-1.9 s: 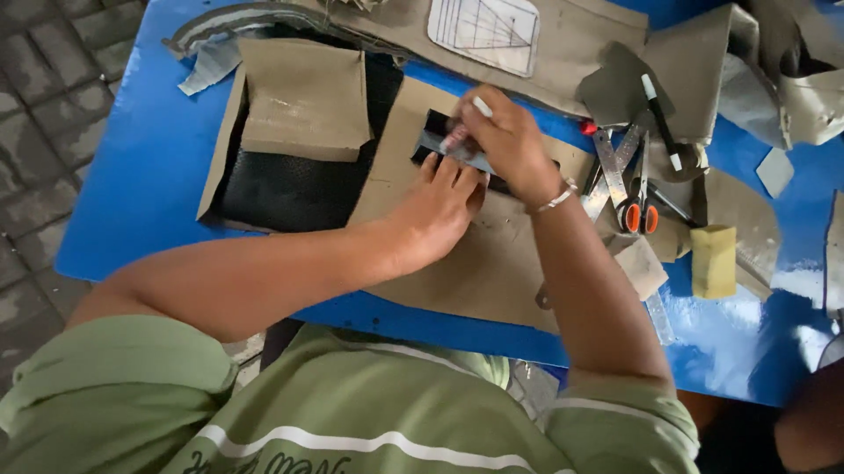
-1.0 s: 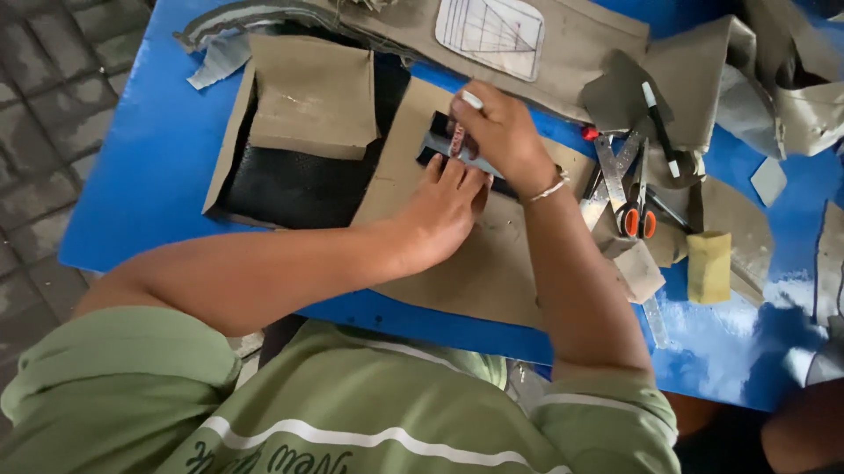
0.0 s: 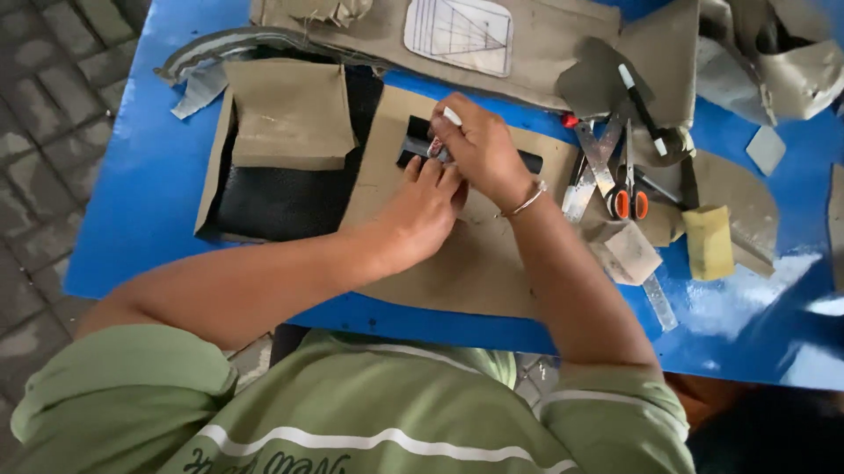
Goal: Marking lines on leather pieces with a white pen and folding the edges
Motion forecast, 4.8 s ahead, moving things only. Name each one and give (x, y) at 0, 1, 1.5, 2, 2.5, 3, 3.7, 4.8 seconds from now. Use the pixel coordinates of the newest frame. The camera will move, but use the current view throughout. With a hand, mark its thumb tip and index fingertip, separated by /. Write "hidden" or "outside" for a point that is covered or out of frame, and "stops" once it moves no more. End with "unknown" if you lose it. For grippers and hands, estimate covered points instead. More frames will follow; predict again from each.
white marking pen: (443, 132) (476, 161) (489, 173) (491, 173) (493, 179) (532, 139) (433, 123) (486, 148)
left hand: (451, 204)/(451, 188) (447, 175)/(463, 157) (438, 171)/(457, 167) (441, 164)/(443, 165) (455, 177)/(459, 165) (456, 198)/(454, 186) (450, 199)/(452, 198) (445, 204)/(452, 195)
right hand: (432, 129)/(432, 124) (489, 186)/(496, 164) (491, 183)/(499, 175) (493, 176)/(497, 168) (490, 186)/(498, 176) (521, 135)/(510, 129) (427, 127)/(423, 122) (474, 145)/(475, 135)

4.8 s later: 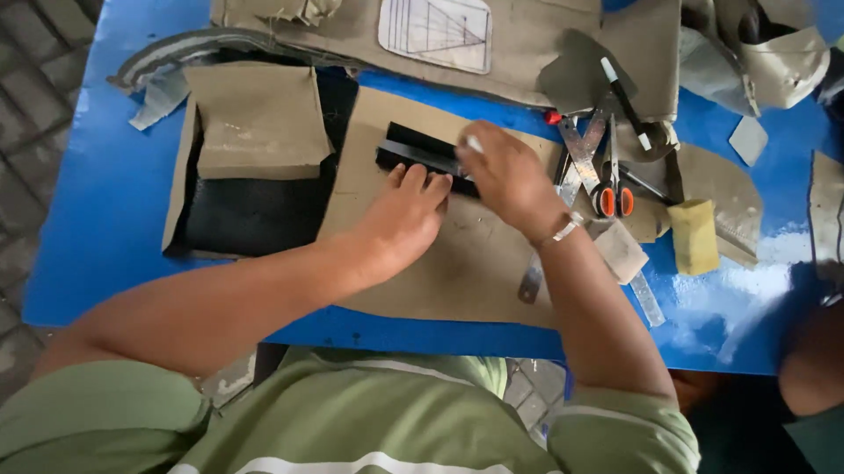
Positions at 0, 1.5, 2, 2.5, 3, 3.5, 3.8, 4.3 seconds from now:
white marking pen: (470, 153) (476, 184) (511, 158) (492, 148) (481, 134) (485, 150) (485, 147) (505, 140)
left hand: (431, 211)/(437, 201) (416, 165)/(443, 150) (430, 179)/(445, 171) (444, 179)/(440, 174) (426, 188)/(441, 175) (427, 188)/(441, 177) (430, 188)/(442, 175) (426, 176)/(436, 168)
right hand: (457, 150)/(459, 139) (481, 182)/(495, 187) (507, 162)/(502, 152) (505, 127)/(497, 127) (484, 120)/(483, 115) (480, 144)/(483, 133) (481, 142)/(484, 126) (503, 145)/(504, 132)

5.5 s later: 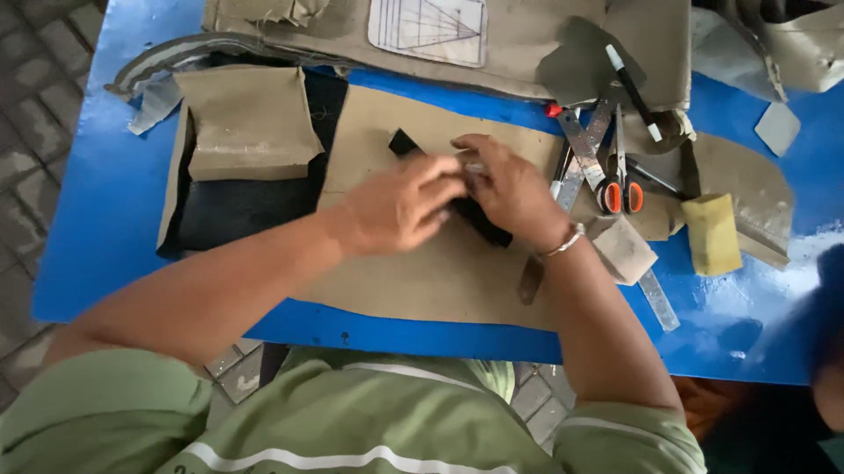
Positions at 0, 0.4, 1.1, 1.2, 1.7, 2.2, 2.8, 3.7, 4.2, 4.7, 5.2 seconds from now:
white marking pen: (473, 169) (494, 187) (490, 188) (489, 190) hidden hidden hidden (474, 170) (432, 177) (461, 180) (476, 181)
black leather piece with grey backing: (451, 190) (455, 182) (455, 172) (454, 174) (522, 25) (464, 121) (461, 129) (457, 128) stops
left hand: (445, 217)/(462, 190) (424, 174)/(425, 165) (415, 170)/(427, 165) (412, 169)/(426, 165) (440, 70)/(446, 71) (389, 181)/(386, 196) (398, 196)/(393, 213) (383, 197)/(402, 160) (381, 200)/(402, 144) (393, 205)/(400, 200) (403, 209)/(400, 204)
right hand: (465, 178)/(455, 145) (485, 210)/(488, 179) (494, 201)/(501, 190) (494, 200)/(500, 189) (565, 98)/(568, 78) (484, 206)/(487, 194) (486, 216)/(489, 209) (461, 165)/(451, 174) (421, 172)/(419, 177) (455, 174)/(449, 175) (467, 175)/(464, 177)

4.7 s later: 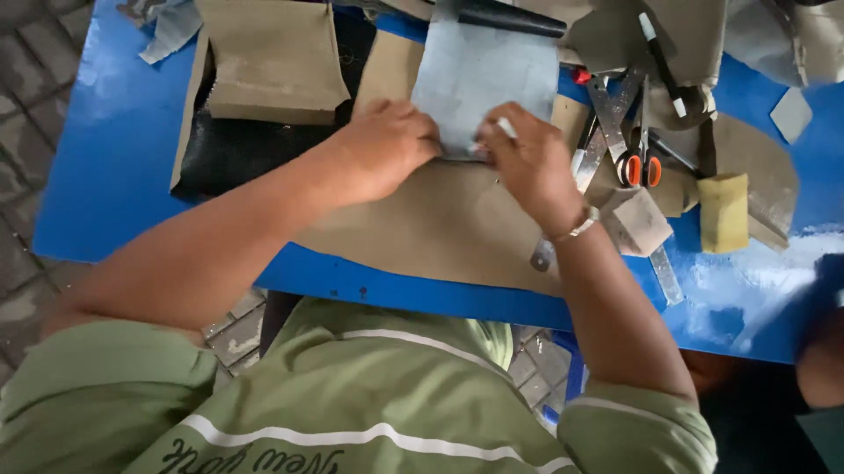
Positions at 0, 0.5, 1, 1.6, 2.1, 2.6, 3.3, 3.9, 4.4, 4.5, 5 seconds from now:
white marking pen: (493, 136) (508, 138) (509, 137) (420, 133) (512, 145) (572, 166) (414, 130) hidden hidden hidden hidden
left hand: (417, 160)/(425, 155) (426, 166)/(422, 161) (414, 148)/(427, 131) (409, 146)/(426, 131) (396, 151)/(425, 118) (395, 149)/(425, 122) (407, 140)/(415, 129) (420, 155)/(406, 150) (426, 142)/(431, 143) (425, 143)/(432, 138) (445, 163)/(435, 170)
right hand: (487, 129)/(480, 129) (499, 132)/(495, 134) (491, 135)/(493, 135) (416, 130)/(414, 133) (505, 132)/(502, 139) (570, 152)/(562, 160) (409, 124)/(408, 123) (531, 146)/(535, 154) (516, 168)/(512, 159) (517, 169)/(511, 160) (505, 176)/(503, 164)

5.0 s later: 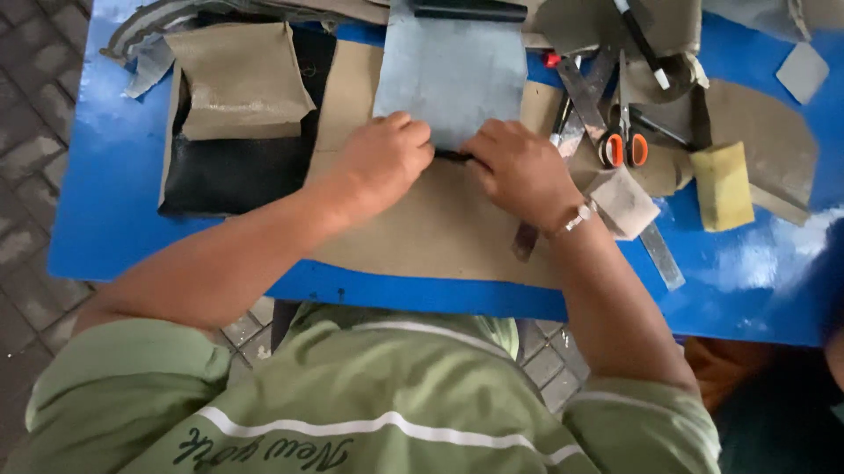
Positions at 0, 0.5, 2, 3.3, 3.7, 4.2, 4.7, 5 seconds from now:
left hand: (415, 159)/(406, 167) (423, 145)/(411, 149) (374, 147)/(398, 152) (403, 143)/(404, 149) (380, 151)/(396, 158) (392, 133)/(398, 138) (384, 140)/(396, 146) (385, 134)/(399, 136)
right hand: (475, 166)/(472, 154) (475, 157)/(478, 150) (480, 152)/(468, 150) (480, 159)/(471, 158) (476, 162)/(467, 151) (487, 152)/(469, 147) (493, 152)/(477, 149) (482, 144)/(477, 144)

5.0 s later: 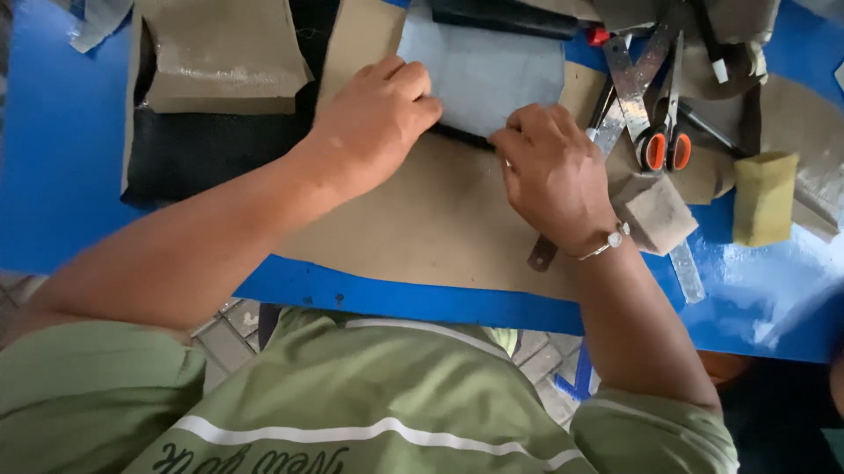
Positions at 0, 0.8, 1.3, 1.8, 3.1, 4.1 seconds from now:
white marking pen: (508, 161) (506, 159) (507, 156) hidden (529, 124) (487, 80)
left hand: (393, 119)/(411, 124) (398, 122)/(408, 131) (397, 120)/(413, 126) (389, 116)/(406, 126) (460, 184)/(465, 123) (461, 201)/(464, 117)
right hand: (509, 143)/(502, 143) (524, 150)/(501, 147) (517, 145)/(498, 133) (516, 138)/(500, 133) (518, 132)/(518, 110) (472, 65)/(474, 75)

